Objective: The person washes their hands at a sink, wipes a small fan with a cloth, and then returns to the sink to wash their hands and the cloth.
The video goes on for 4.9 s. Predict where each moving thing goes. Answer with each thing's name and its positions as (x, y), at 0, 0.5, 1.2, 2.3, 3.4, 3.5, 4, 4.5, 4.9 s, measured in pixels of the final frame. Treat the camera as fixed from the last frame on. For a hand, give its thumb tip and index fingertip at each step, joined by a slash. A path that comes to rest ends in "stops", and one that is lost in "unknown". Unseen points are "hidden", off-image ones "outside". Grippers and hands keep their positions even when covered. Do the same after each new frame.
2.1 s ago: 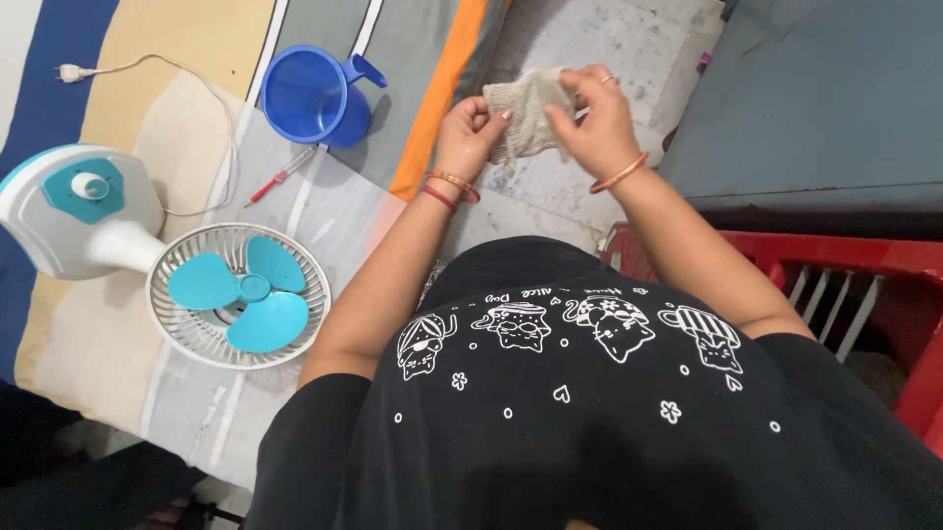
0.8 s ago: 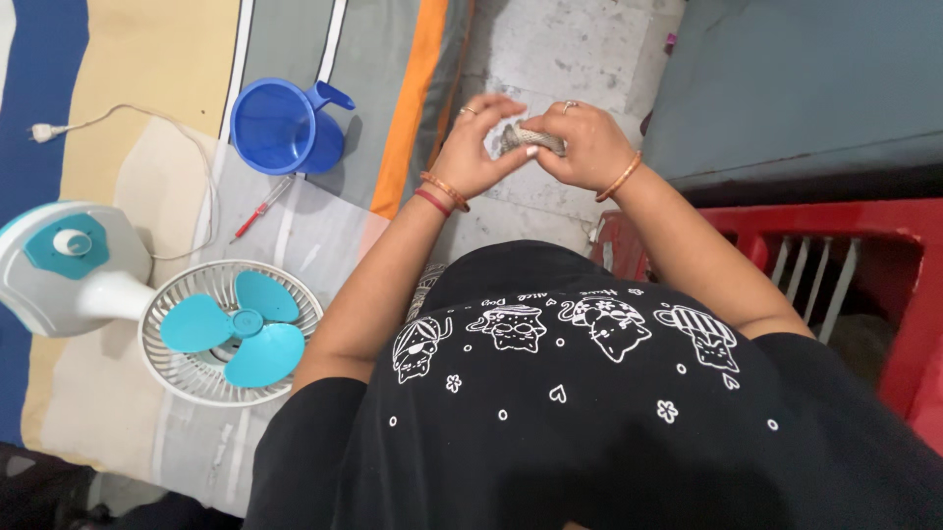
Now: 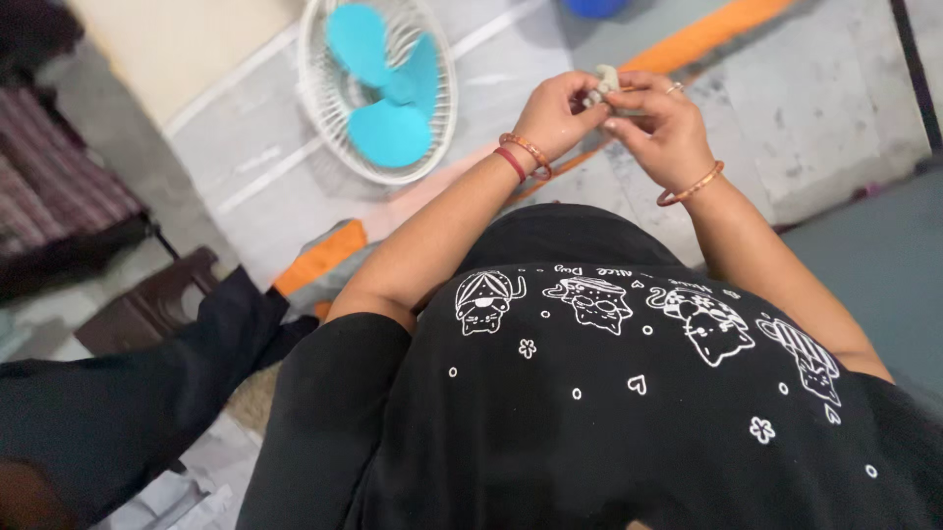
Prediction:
small grey-beige cloth: (601, 87) (411, 38) (353, 39) (393, 36) (395, 130) (405, 120) (416, 60) (385, 33) (391, 51)
left hand: (606, 110)/(605, 95) (379, 96)/(344, 54) (382, 90)/(341, 44) (373, 76)/(341, 49) (361, 48)/(355, 15) (364, 54)/(358, 37) (343, 85)/(340, 89) (340, 89)/(338, 92) (339, 92)/(340, 98)
right hand: (608, 125)/(610, 96) (420, 40)/(417, 26) (376, 62)/(348, 32) (391, 43)/(388, 28) (417, 134)/(396, 132) (426, 130)/(407, 128) (434, 69)/(420, 54) (384, 22)/(375, 18) (405, 59)/(392, 49)

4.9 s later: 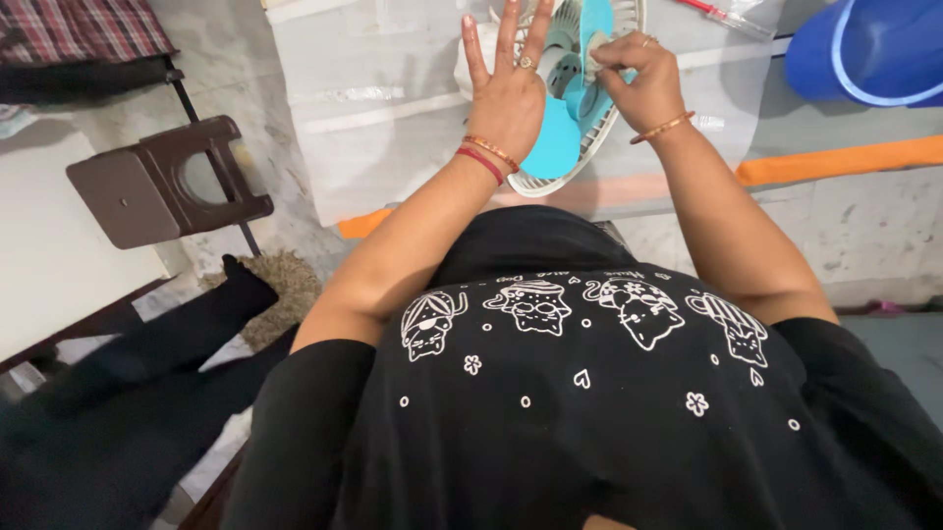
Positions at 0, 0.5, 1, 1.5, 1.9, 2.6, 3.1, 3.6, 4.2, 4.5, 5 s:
small grey-beige cloth: (597, 54) (586, 27) (608, 60) (609, 58) (620, 65) (543, 11) (541, 22) outside outside outside outside
white and turquoise table fan: (557, 82) (558, 82) (558, 79) (559, 68) (561, 71) (549, 83) (545, 84) (552, 76) (511, 81) (537, 22) outside
left hand: (527, 84)/(522, 88) (529, 83)/(536, 69) (533, 88)/(535, 78) (540, 81)/(540, 67) (544, 86)/(545, 70) (524, 102)/(475, 39) (526, 92)/(487, 35) (516, 102)/(516, 55) (444, 164)/(416, 141) (491, 141)/(446, 114) (529, 47)/outside
right hand: (606, 69)/(600, 54) (595, 37)/(595, 18) (606, 55)/(613, 46) (603, 53)/(609, 47) (633, 65)/(626, 52) (568, 30)/(563, 24) (564, 32)/(550, 27) (638, 0)/outside outside unknown

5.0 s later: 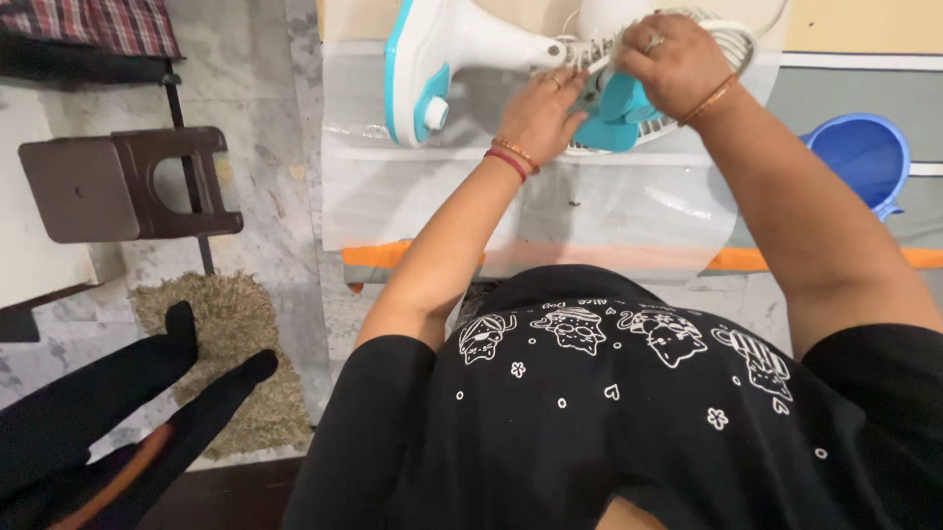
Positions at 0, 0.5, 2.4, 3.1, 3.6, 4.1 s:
small grey-beige cloth: (619, 53) (659, 19) hidden hidden outside outside
white and turquoise table fan: (592, 71) (610, 53) (588, 31) (596, 38) (605, 46) (611, 19)
left hand: (585, 118)/(590, 73) (577, 75)/(582, 64) unknown
right hand: (634, 64)/(623, 60) (675, 32)/(660, 38) (746, 28)/(750, 24) unknown

